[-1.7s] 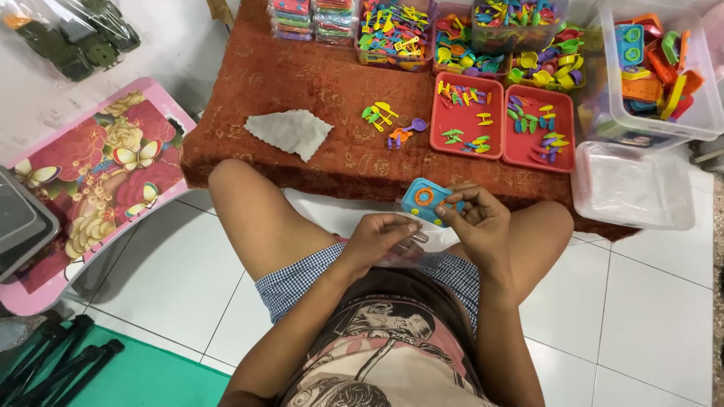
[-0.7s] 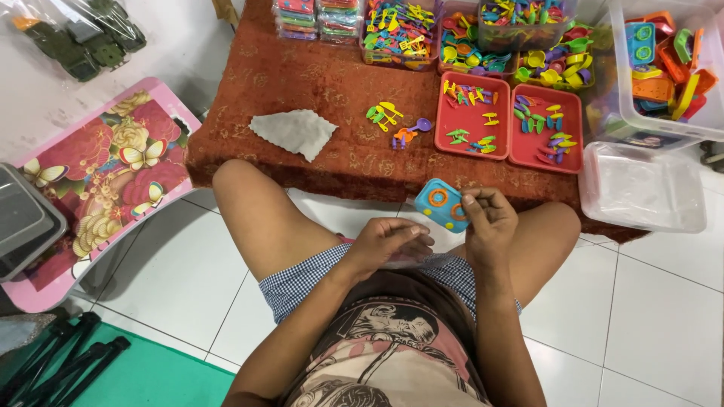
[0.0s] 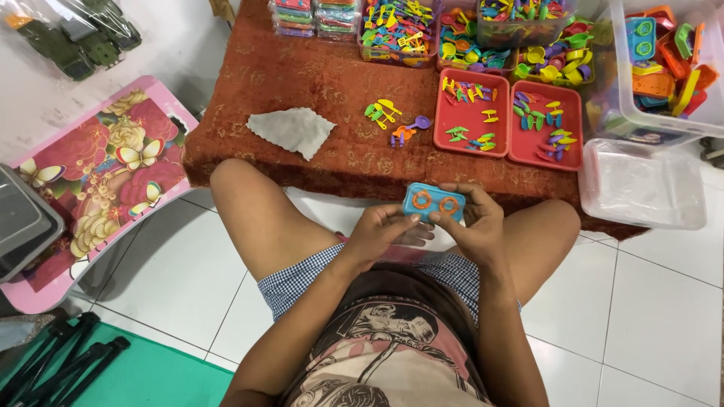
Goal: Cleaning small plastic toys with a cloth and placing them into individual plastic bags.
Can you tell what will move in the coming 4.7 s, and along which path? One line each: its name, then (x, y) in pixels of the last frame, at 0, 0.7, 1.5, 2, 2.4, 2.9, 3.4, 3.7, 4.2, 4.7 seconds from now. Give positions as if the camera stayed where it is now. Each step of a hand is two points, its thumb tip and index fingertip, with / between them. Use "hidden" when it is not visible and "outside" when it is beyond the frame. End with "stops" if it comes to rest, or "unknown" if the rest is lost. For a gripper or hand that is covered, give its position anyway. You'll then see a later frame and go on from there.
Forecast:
blue toy stove: (434, 202) (423, 217) (423, 207) (424, 204) (417, 203) (422, 207) (428, 207) (423, 211) (420, 210) (426, 212)
clear plastic bag: (414, 241) (419, 222) (427, 205) stops
left hand: (418, 218)/(422, 215) (421, 205)/(420, 195) (411, 196)/(420, 182) (421, 196)/(424, 175) (412, 227)/(411, 221) (404, 235)/(401, 222) (401, 224)/(400, 208) (409, 227)/(402, 196) (415, 218)/(415, 203) (417, 218)/(417, 211)
right hand: (424, 217)/(439, 188) (436, 201)/(432, 202) (442, 199)/(444, 195) (430, 204)/(432, 198) (436, 200)/(437, 201) (444, 196)/(444, 198) (444, 191)/(453, 190) (440, 192)/(447, 193) (431, 195)/(436, 201) (438, 195)/(439, 200)

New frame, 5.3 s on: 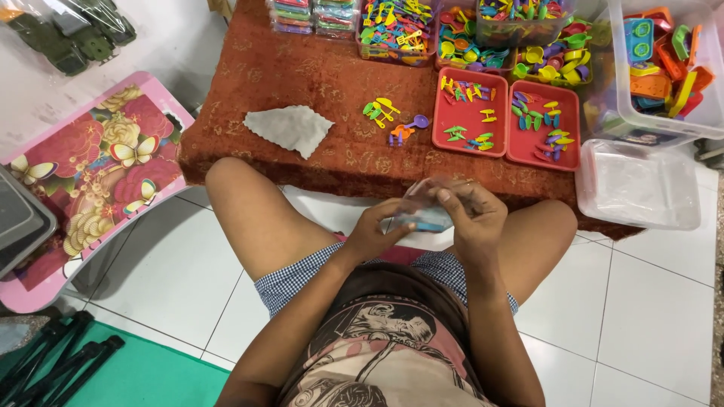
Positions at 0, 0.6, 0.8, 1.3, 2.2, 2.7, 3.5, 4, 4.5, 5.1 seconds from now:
blue toy stove: (421, 222) (401, 215) (399, 207) (396, 204) (367, 189) (349, 180) hidden hidden (393, 201) (393, 215)
clear plastic bag: (419, 207) (387, 176) (377, 155) (366, 164) (339, 135) (339, 145) (347, 131) (394, 154) (412, 172) (423, 163)
purple toy vegetable pair: (395, 139) (395, 139) (395, 139) (395, 139) (395, 139) (396, 137) (399, 133) (405, 152) (415, 178) (470, 145)
left hand: (415, 224)/(418, 216) (393, 202)/(398, 197) (388, 191)/(392, 183) (380, 192)/(378, 184) (345, 147)/(344, 130) (329, 153)/(332, 127) (346, 142)/(350, 123) (399, 176)/(399, 128) (401, 172)/(403, 144) (410, 165)/(411, 154)
right hand: (440, 193)/(439, 197) (412, 212)/(424, 186) (410, 223)/(418, 195) (418, 213)/(423, 195) (394, 149)/(393, 142) (396, 128)/(389, 126) (398, 142)/(408, 127) (381, 173)/(392, 159) (430, 173)/(420, 189) (474, 158)/(484, 146)

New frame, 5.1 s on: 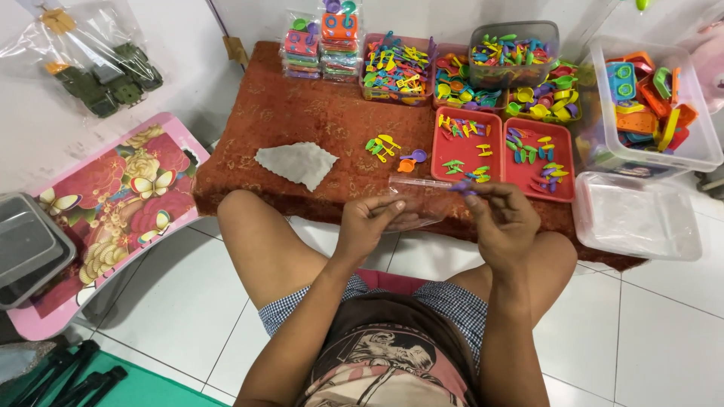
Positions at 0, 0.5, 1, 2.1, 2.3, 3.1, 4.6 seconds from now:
blue toy stove: (394, 253) (393, 264) (398, 247) (400, 255) (401, 255) (399, 253) (371, 221)
clear plastic bag: (421, 203) (411, 228) (412, 216) (409, 220) (409, 218) (401, 215) (367, 194)
purple toy vegetable pair: (464, 188) (425, 196) (415, 206) (405, 229) (396, 239) (395, 237) (375, 210)
left hand: (409, 205)/(410, 195) (413, 216)/(415, 204) (403, 210)/(406, 198) (397, 256)/(405, 243) (395, 254)/(402, 243) (386, 253)/(405, 242) (367, 200)/(372, 191)
right hand: (468, 199)/(477, 189) (434, 197)/(436, 193) (441, 201)/(454, 164) (430, 199)/(419, 187) (426, 212)/(420, 192) (404, 236)/(407, 229) (387, 228)/(387, 204)

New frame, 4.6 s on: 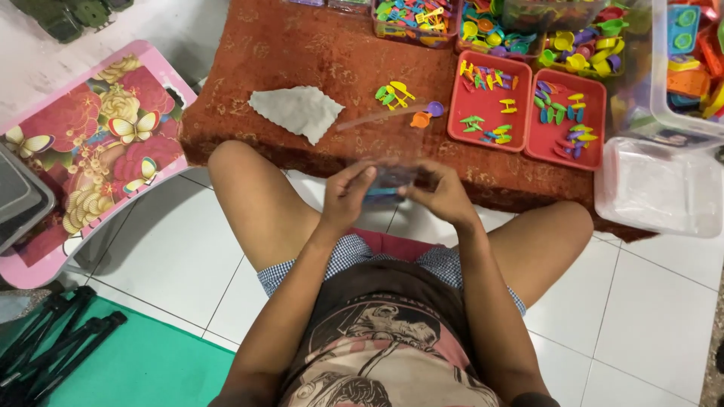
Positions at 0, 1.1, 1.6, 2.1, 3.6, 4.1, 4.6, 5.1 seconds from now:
blue toy stove: (385, 190) (356, 188) (382, 219) (405, 231) (411, 232) (411, 224) (411, 218) (409, 218)
clear plastic bag: (382, 158) (352, 147) (391, 172) (424, 190) (421, 180) (426, 178) (430, 166) (431, 162)
green toy vegetable pair: (385, 95) (383, 83) (456, 113) (438, 150) (427, 188) (437, 192) (418, 198) (420, 199)
left hand: (383, 168)/(389, 158) (349, 159)/(360, 150) (379, 184)/(391, 178) (409, 206)/(417, 197) (416, 203)/(422, 183) (406, 226)/(416, 208) (404, 214)/(411, 201) (404, 211)/(411, 202)
right hand: (400, 196)/(402, 170) (388, 95)/(394, 91) (464, 118)/(476, 96) (448, 155)/(452, 147) (436, 177)/(436, 174) (442, 172)/(437, 162) (427, 185)/(427, 178) (431, 176)/(433, 165)

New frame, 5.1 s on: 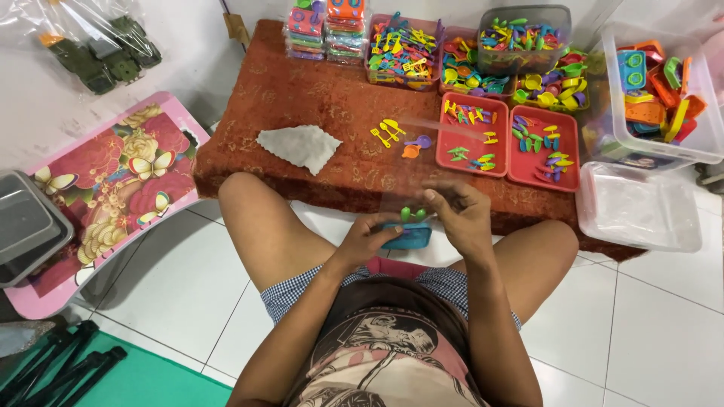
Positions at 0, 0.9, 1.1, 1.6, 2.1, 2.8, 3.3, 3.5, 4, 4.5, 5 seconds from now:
blue toy stove: (405, 236) (411, 234) (405, 228) (397, 224) (398, 224) (401, 228) (400, 230) (399, 229) (396, 229) (394, 221) (385, 218)
clear plastic bag: (421, 183) (426, 180) (398, 173) (382, 162) (399, 159) (403, 172) (404, 177) (403, 176) (401, 174) (397, 156) (383, 157)
green toy vegetable pair: (413, 214) (415, 217) (408, 211) (404, 206) (408, 206) (406, 210) (407, 216) (408, 221) (405, 220) (400, 227) (395, 223)
left hand: (400, 230)/(406, 223) (406, 231)/(412, 223) (398, 214)/(403, 214) (397, 204)/(395, 206) (398, 205)/(399, 200) (406, 230)/(400, 211) (406, 231)/(403, 215) (406, 238)/(405, 217) (406, 236)/(406, 216) (396, 220)/(403, 201) (394, 222)/(389, 203)
right hand: (422, 194)/(423, 185) (415, 203)/(418, 182) (425, 207)/(429, 177) (415, 215)/(418, 201) (414, 215)/(419, 196) (404, 203)/(410, 207) (410, 202)/(412, 206) (407, 206)/(414, 199) (405, 209)/(410, 197) (412, 201)/(413, 187) (402, 208)/(404, 200)

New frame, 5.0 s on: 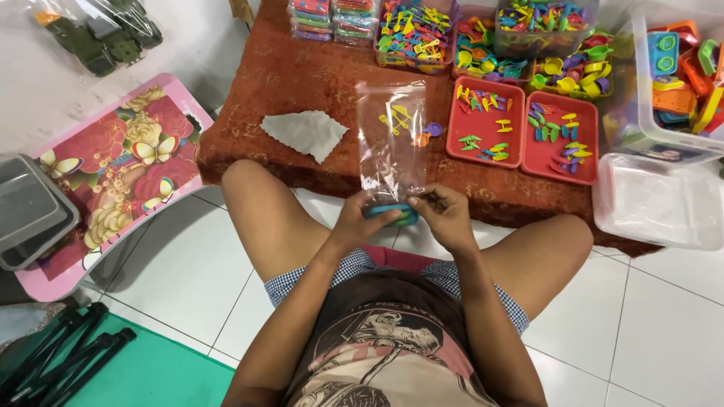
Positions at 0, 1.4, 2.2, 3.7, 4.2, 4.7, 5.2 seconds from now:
blue toy stove: (391, 214) (363, 180) (405, 247) (417, 242) (418, 241) (415, 248) (416, 248)
clear plastic bag: (391, 150) (353, 146) (417, 207) (426, 215) (428, 208) (421, 216) (422, 216)
yellow toy utensil set: (397, 119) (393, 122) (484, 135) (434, 177) (437, 172) (436, 173) (433, 177)
left hand: (401, 218)/(396, 199) (344, 148)/(353, 140) (422, 206)/(431, 200) (434, 227)/(436, 198) (433, 226)/(437, 194) (414, 197)/(436, 192) (421, 210)/(438, 196)
right hand: (409, 204)/(412, 195) (406, 127)/(402, 116) (508, 145)/(535, 123) (456, 171)/(463, 163) (459, 170)/(466, 162) (459, 170)/(467, 163) (455, 174)/(463, 165)

